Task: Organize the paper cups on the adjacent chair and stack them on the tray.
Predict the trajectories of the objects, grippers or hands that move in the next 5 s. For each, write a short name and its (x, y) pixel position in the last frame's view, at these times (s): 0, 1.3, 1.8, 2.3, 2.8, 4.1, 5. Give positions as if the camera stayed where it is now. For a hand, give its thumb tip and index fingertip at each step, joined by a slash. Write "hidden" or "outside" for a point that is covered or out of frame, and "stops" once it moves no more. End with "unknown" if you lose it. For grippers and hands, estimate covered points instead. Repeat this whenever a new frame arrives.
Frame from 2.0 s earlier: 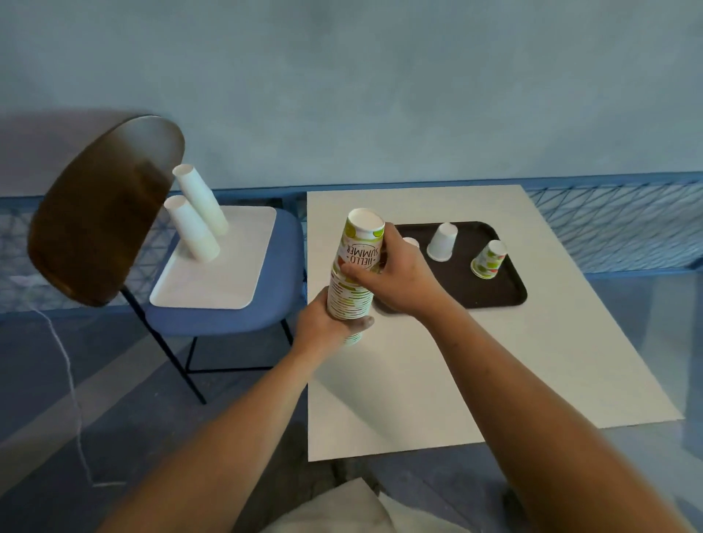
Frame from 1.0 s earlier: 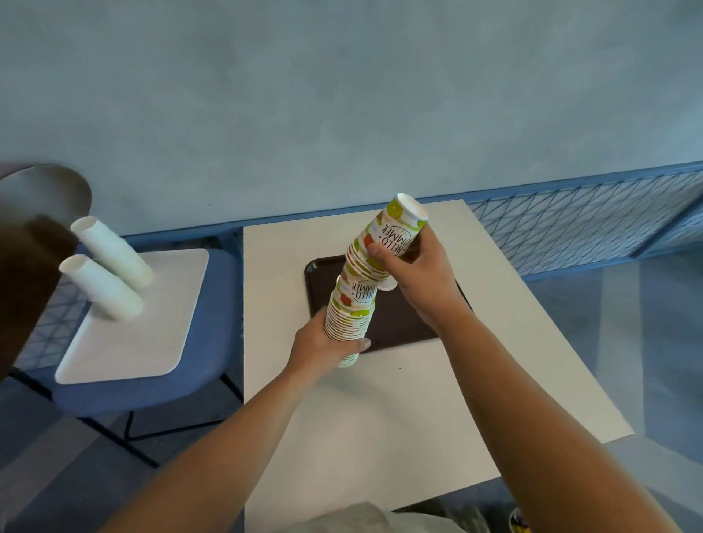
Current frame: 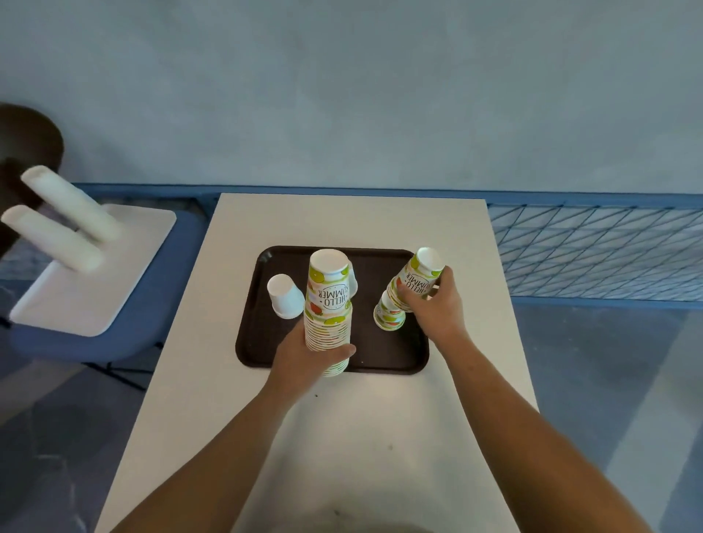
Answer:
stack of fruit-patterned paper cups: (328, 306) (332, 303) (328, 301) (329, 314) (328, 305) (332, 319) (333, 317)
right hand: (400, 285)/(423, 273) (322, 288)/(337, 257) (319, 280)/(337, 256) (410, 238)/(407, 244) (382, 298)/(414, 274) (366, 257)/(373, 257) (376, 304)/(412, 275)

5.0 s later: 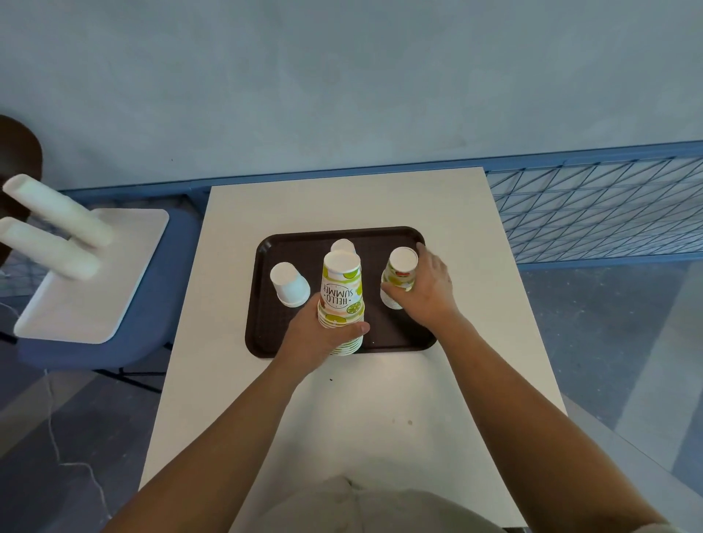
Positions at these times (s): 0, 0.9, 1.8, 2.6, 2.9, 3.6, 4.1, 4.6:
stack of fruit-patterned paper cups: (342, 299) (347, 297) (347, 295) (352, 284) (356, 282) (362, 236) (402, 246) (409, 237)
left hand: (368, 326)/(347, 296) (370, 341)/(350, 304) (370, 329)/(350, 298) (373, 333)/(354, 296) (372, 332)/(348, 291) (386, 266)/(369, 239) (429, 269)/(410, 247) (413, 286)/(372, 232)
right hand: (383, 282)/(417, 250) (330, 297)/(345, 259) (400, 238)/(430, 211) (339, 297)/(355, 265) (344, 282)/(361, 252) (461, 271)/(478, 261) (497, 287)/(516, 278) (410, 232)/(437, 205)

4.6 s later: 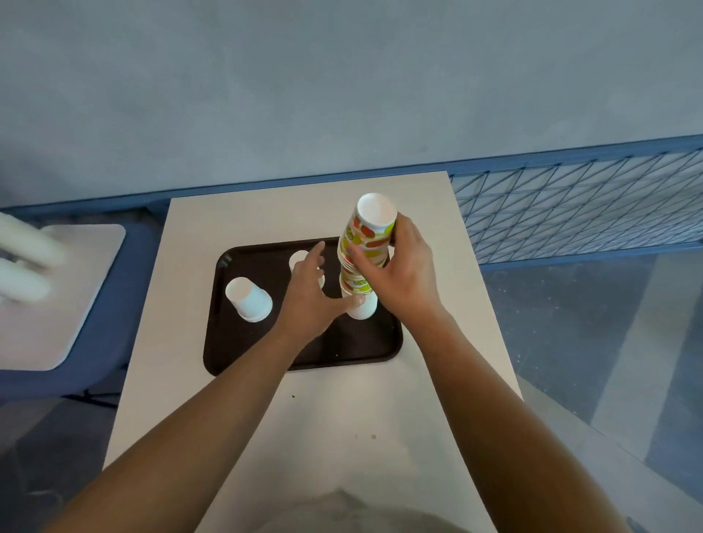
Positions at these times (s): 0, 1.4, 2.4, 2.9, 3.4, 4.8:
stack of fruit-patterned paper cups: (365, 247) (381, 271) stops
shorter stack of white paper cups: (22, 281) (22, 281) (22, 281) (18, 264) (67, 286) (122, 335)
left hand: (364, 300)/(322, 245) outside outside outside (15, 309)/(5, 289) (27, 424)/(10, 377)
right hand: (351, 247)/(380, 217) (51, 437)/(61, 391) outside outside outside outside/(3, 345)

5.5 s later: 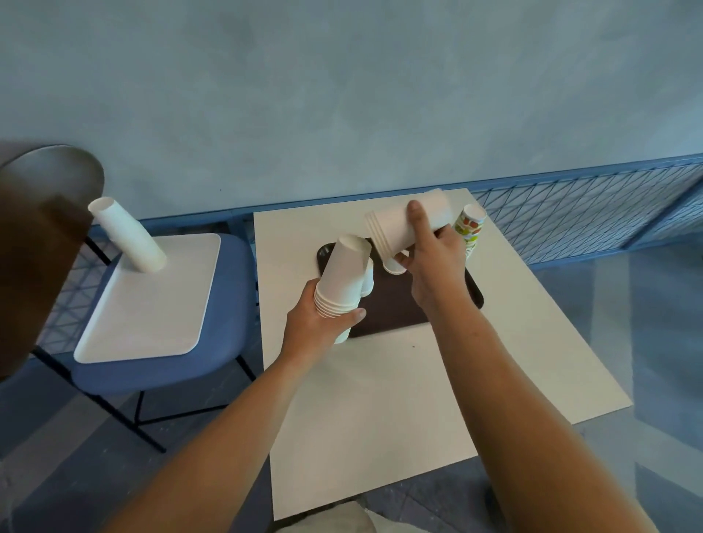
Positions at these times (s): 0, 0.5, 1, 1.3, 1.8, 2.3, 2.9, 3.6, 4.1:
shorter stack of white paper cups: (342, 284) (352, 239) (374, 225) (383, 222) (391, 223) (402, 218) (400, 225) (377, 231) (372, 228)
left hand: (364, 311)/(335, 284) (373, 266)/(340, 240) (396, 246)/(358, 230) (401, 245)/(369, 228) (411, 245)/(377, 230) (424, 251)/(395, 232) (417, 252)/(385, 242) (399, 249)/(368, 242) (393, 245)/(365, 239)
right hand: (408, 206)/(409, 217) (440, 189)/(454, 201) (406, 215)/(419, 210) (391, 240)/(403, 229) (420, 212)/(420, 197) (398, 215)/(400, 207) (422, 176)/(421, 183) (410, 203)/(424, 206) (392, 229)/(408, 215)

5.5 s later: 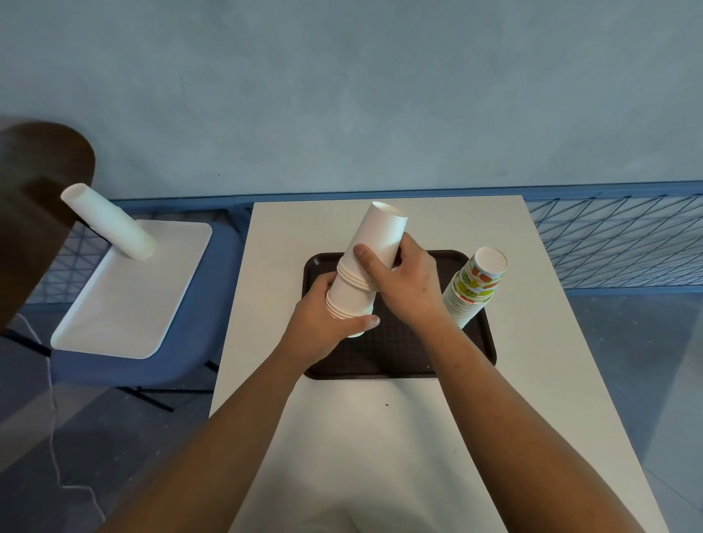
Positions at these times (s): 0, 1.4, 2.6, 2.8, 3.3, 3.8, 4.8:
shorter stack of white paper cups: (360, 273) (363, 277) (370, 266) (359, 285) (372, 249) (399, 235) (396, 235)
left hand: (378, 317)/(348, 278) (388, 308)/(359, 275) (378, 311)/(357, 273) (364, 311)/(349, 286) (388, 266)/(360, 240) (420, 246)/(391, 219) (405, 280)/(357, 216)
right hand: (360, 245)/(380, 246) (351, 273)/(369, 257) (369, 243)/(382, 239) (385, 224)/(401, 224) (449, 179)/(467, 186) (477, 161)/(499, 165) (389, 234)/(414, 215)

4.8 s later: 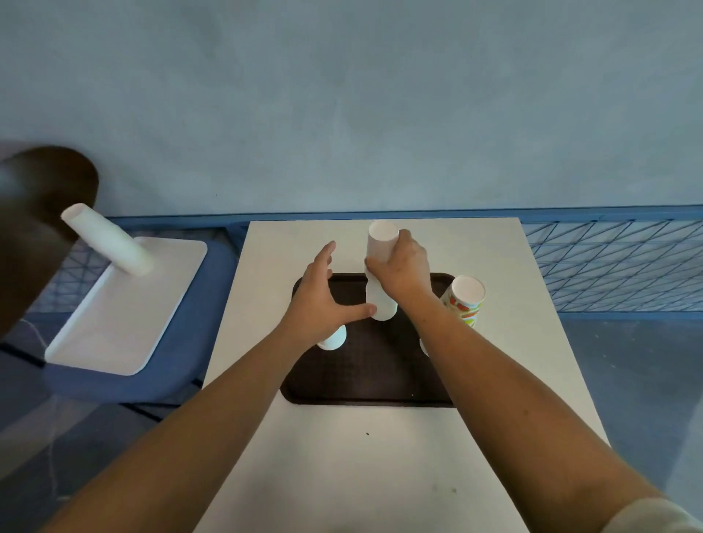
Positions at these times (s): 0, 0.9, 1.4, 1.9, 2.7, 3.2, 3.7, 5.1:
shorter stack of white paper cups: (381, 258) (382, 286) stops
taller stack of white paper cups: (108, 240) (108, 240) (108, 240) (108, 240) (114, 238) (147, 271) (142, 297) (219, 366)
left hand: (377, 308)/(334, 242) (187, 398)/(170, 357) (15, 375)/outside outside (93, 226)/(92, 217) (126, 302)/(130, 271) (128, 332)/(124, 303) (219, 434)/(210, 375)
right hand: (368, 259)/(395, 240) (261, 383)/(280, 343) (83, 401)/(112, 350) (33, 317)/(59, 270) (76, 251)/(102, 220) (105, 275)/(128, 248) (81, 305)/(110, 274) (139, 391)/(185, 333)

